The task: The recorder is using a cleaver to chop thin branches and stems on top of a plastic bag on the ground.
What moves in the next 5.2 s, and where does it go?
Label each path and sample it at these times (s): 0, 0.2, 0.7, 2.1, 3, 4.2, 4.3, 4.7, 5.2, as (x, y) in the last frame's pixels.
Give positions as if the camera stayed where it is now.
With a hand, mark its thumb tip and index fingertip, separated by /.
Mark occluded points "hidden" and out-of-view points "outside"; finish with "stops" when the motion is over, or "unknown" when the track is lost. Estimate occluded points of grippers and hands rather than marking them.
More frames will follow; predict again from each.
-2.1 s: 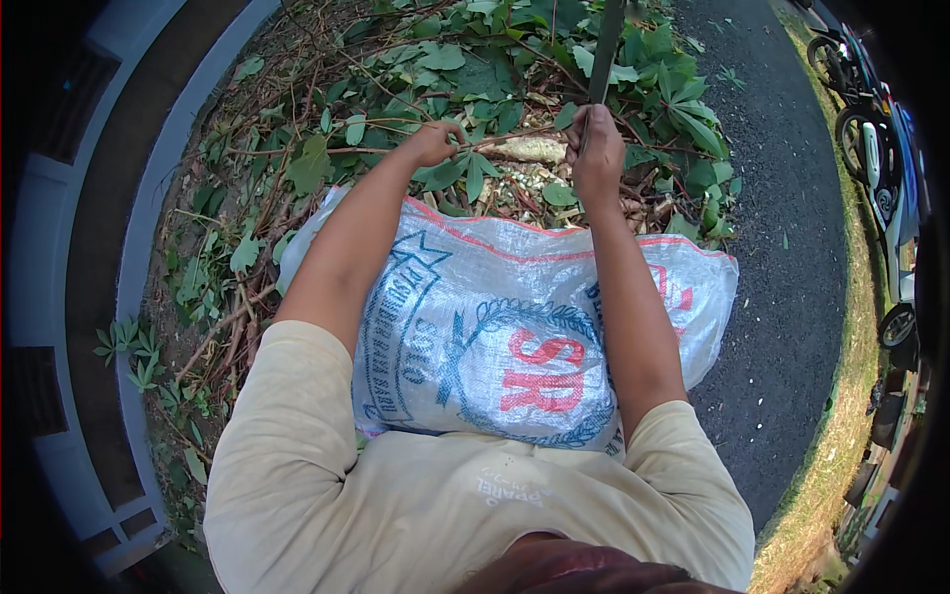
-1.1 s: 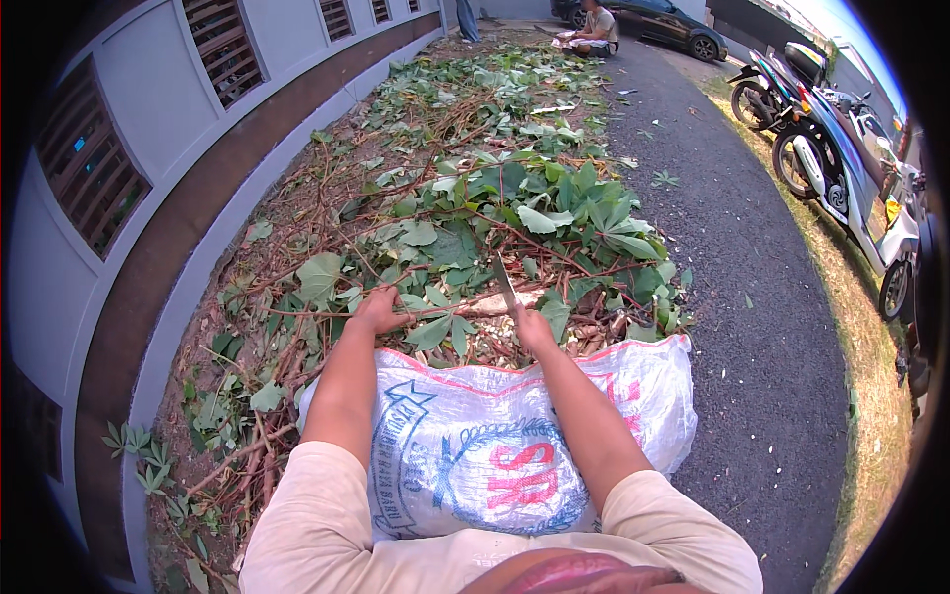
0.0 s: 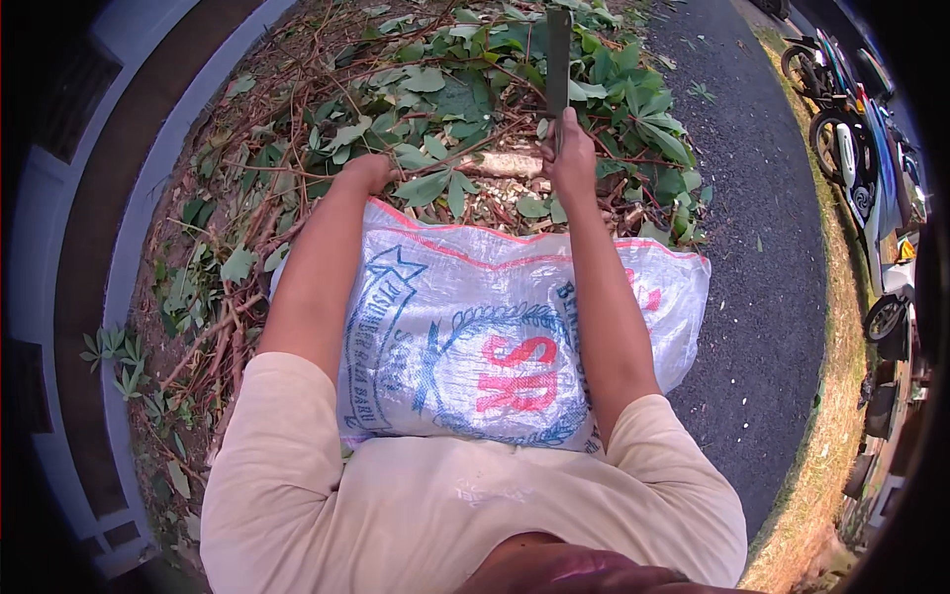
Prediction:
steel cleaver: (558, 71) (583, 79) (574, 80) (508, 152) (549, 113) (382, 116) (361, 137) (304, 203) (345, 144)
thin reddish-brown branch: (356, 175) (374, 179) (368, 171) (398, 164) (225, 8) hidden (123, 61) (186, 170) (193, 274)
left hand: (403, 170)/(391, 169) (414, 183)/(405, 183) (417, 173)/(406, 171) (451, 164)/(436, 157) outside/(212, 9) unknown
right hand: (573, 117)/(553, 144) (584, 127)/(560, 148) (574, 126)/(550, 145) (517, 171)/(516, 202) (555, 135)/(531, 157) (435, 163)/(433, 190) (413, 180)/(425, 196) (372, 243)/(392, 213) (386, 188)/(410, 192)

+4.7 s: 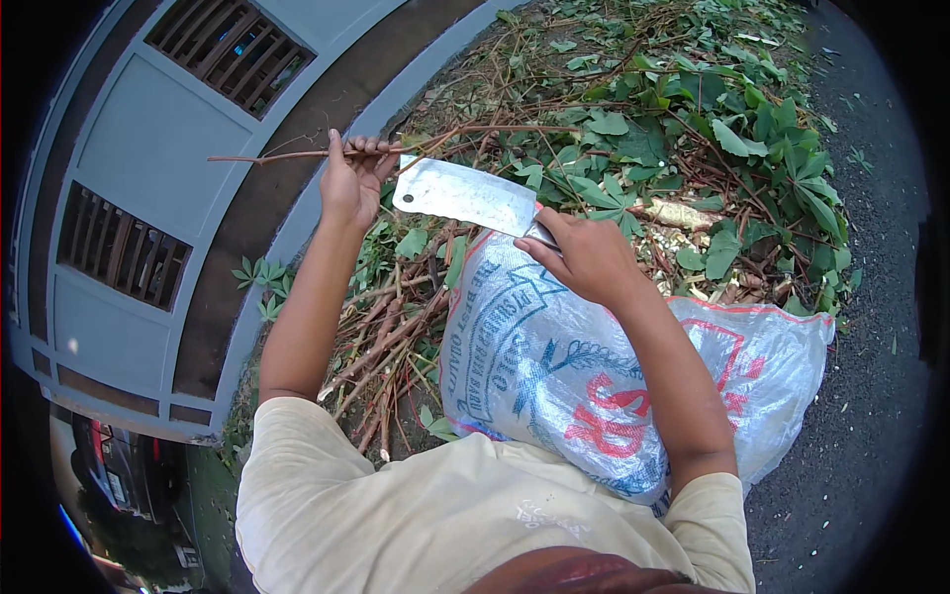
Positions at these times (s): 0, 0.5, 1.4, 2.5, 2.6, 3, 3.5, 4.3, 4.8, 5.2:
steel cleaver: (475, 199) (518, 160) (468, 217) (733, 131) (768, 165) (781, 199) (716, 197) (692, 207) (696, 186) (685, 221)
thin reddish-brown branch: (378, 151) (369, 226) (387, 326) outside (651, 39) (632, 183) (624, 198) (602, 205) stops
left hand: (330, 133)/(358, 150) (356, 202)/(393, 223) (390, 299)/(421, 293) (462, 13)/outside (590, 54)/(584, 32) (625, 184)/(630, 175) (617, 197)/(621, 184) (611, 215)/(618, 211) stops
right hand: (525, 244)/(549, 226) (547, 204)/(570, 213) (513, 244)/(532, 249) (741, 174)/(717, 205) (772, 205)/(745, 232) (782, 223)/(756, 242) (726, 225)/(717, 252) (696, 240)/(696, 264) (708, 226)/(705, 249) (695, 246)/(700, 264)

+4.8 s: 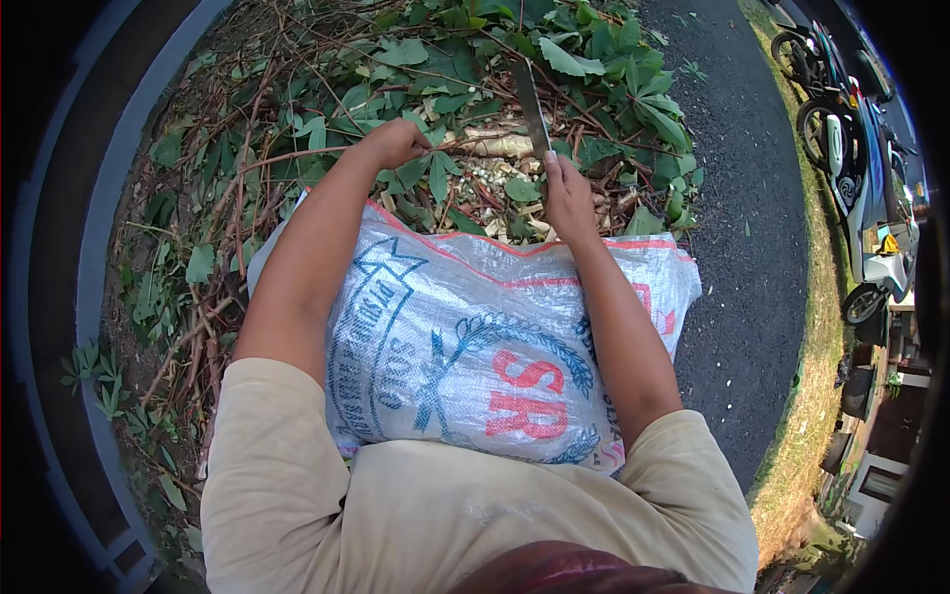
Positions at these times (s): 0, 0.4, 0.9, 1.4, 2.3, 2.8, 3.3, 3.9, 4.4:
steel cleaver: (533, 113) (515, 149) (540, 108) (541, 119) (551, 103) (526, 110) (506, 143) (540, 97) (516, 143)
thin reddish-brown branch: (404, 147) (406, 151) (402, 152) (403, 150) (407, 146) (424, 131) (423, 144) (428, 141) (418, 145)
left hand: (420, 155)/(427, 147) (418, 152)/(423, 145) (406, 152)/(405, 153) (401, 151)/(398, 155) (407, 153)/(405, 151) (430, 127)/(432, 123) (416, 147)/(404, 132) (425, 149)/(420, 146) (411, 151)/(408, 151)
right hand: (552, 156)/(547, 178) (532, 175)/(536, 189) (554, 154)/(551, 165) (554, 159)/(545, 180) (557, 152)/(538, 168) (544, 153)/(527, 170) (530, 166)/(521, 194) (552, 148)/(539, 164) (537, 161)/(522, 189)

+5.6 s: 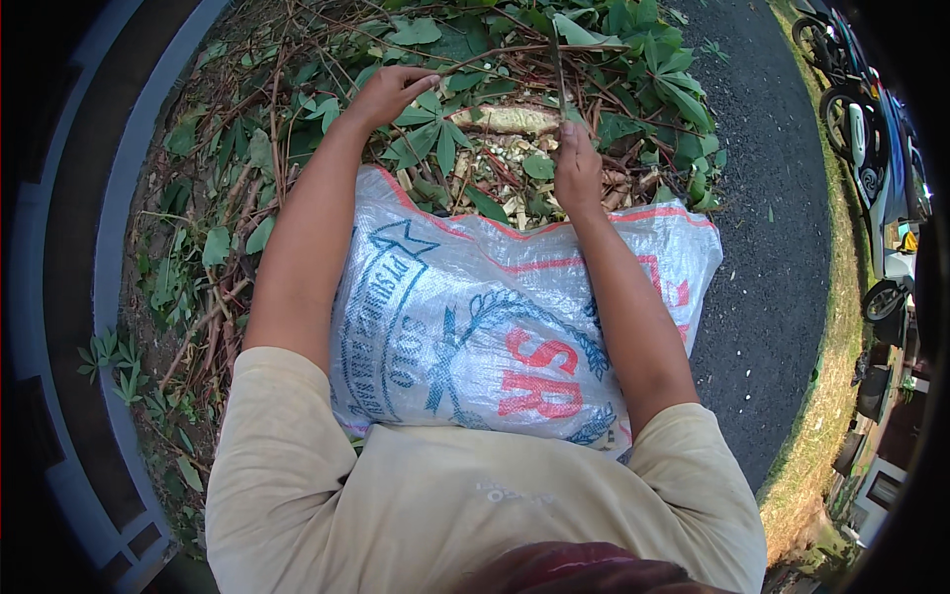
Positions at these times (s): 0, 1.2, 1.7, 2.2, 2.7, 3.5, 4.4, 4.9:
steel cleaver: (560, 77) (521, 116) (529, 86) (556, 70) (526, 101) (534, 81) (521, 122) (520, 112)
thin reddish-brown branch: (453, 70) (457, 126) (445, 123) (449, 124) (440, 123) (446, 124) (446, 119) (450, 113)
left hand: (434, 80)/(434, 74) (447, 140)/(455, 130) (441, 125)/(439, 125) (447, 128)/(444, 129) (441, 129)/(435, 132) (446, 129)/(438, 133) (441, 123)/(433, 122) (442, 117)/(433, 115)
right hand: (568, 128)/(557, 147) (540, 139)/(532, 168) (550, 129)/(540, 153) (558, 127)/(549, 144) (546, 135)/(538, 158) (549, 128)/(536, 148) (545, 141)/(538, 167) (542, 143)/(541, 165)

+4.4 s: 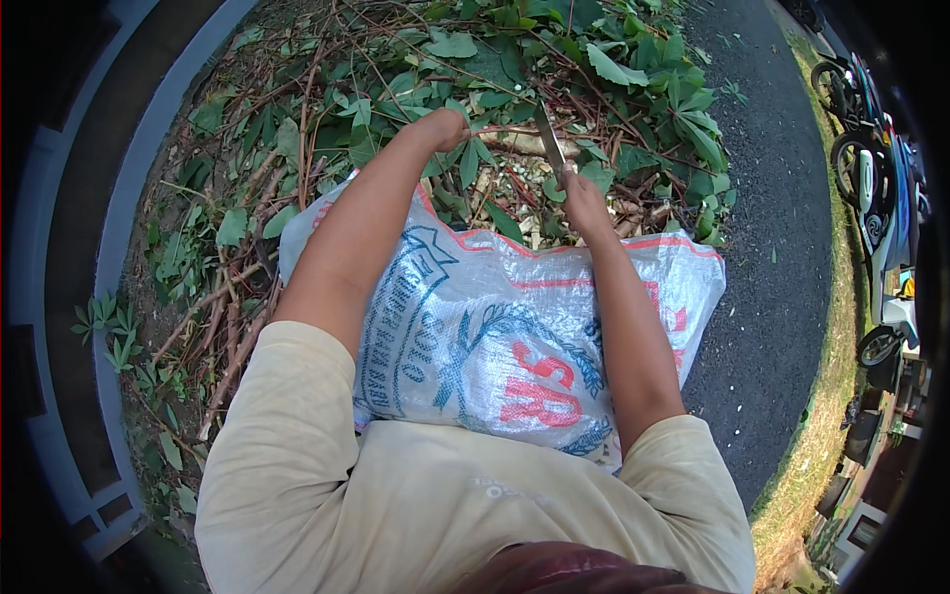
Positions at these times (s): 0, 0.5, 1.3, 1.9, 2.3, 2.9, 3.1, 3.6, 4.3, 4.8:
steel cleaver: (551, 144) (551, 134) (579, 100) (556, 158) (555, 156) (565, 139) (567, 141) (595, 134) (556, 159) (571, 133)
thin reddish-brown branch: (478, 131) (483, 125) (488, 123) (493, 121) (488, 125) (490, 128) (494, 116) (510, 130) (504, 146) (501, 142)
left hand: (473, 134)/(464, 132) (475, 128)/(466, 125) (476, 127)/(467, 124) (478, 122)/(471, 119) (479, 124)/(474, 122) (478, 128)/(471, 123) (484, 118)/(476, 114) (481, 131)/(490, 128) (491, 165)/(482, 158) (485, 145)/(479, 146)
right hand: (572, 166)/(561, 189) (568, 167)/(564, 188) (579, 155)/(570, 161) (565, 179)/(569, 187) (571, 184)/(578, 186) (586, 182)/(592, 166) (590, 187)/(597, 166) (601, 182)/(608, 171) (572, 190)/(579, 180) (584, 180)/(592, 164)

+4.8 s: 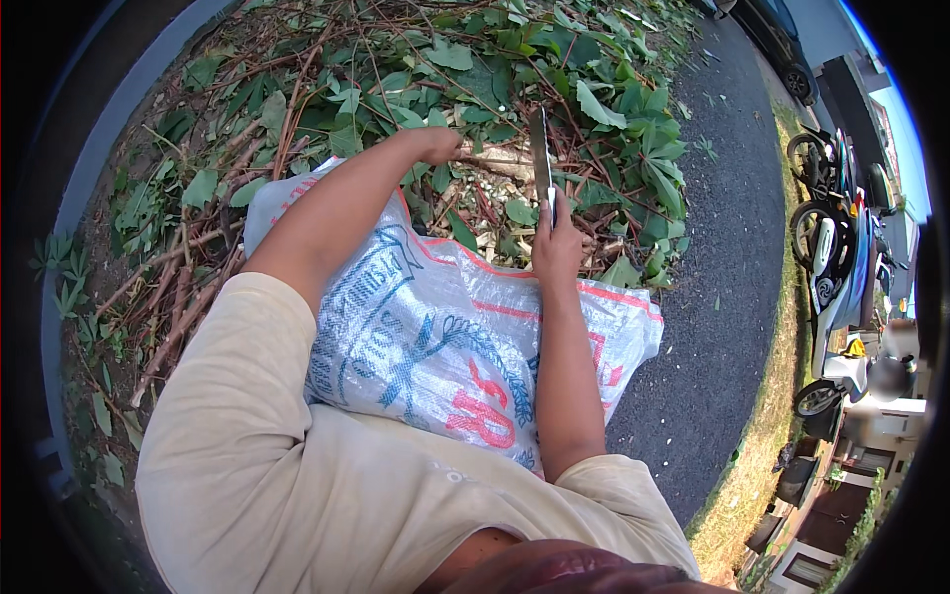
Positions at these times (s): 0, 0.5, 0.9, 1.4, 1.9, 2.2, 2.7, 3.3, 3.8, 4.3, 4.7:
steel cleaver: (542, 160) (530, 169) (578, 130) (525, 178) (539, 167) (553, 152) (541, 176) (538, 153) stops
thin reddish-brown branch: (472, 159) (471, 151) (476, 151) (474, 159) (476, 157) (483, 137) (469, 148) (477, 155) stops
right hand: (546, 206)/(555, 193) (542, 207)/(554, 183) (556, 198)/(574, 172) (539, 210)/(553, 190) (546, 210)/(554, 214) (555, 200)/(554, 209) (568, 206)/(541, 206) (551, 199)/(544, 215) stops

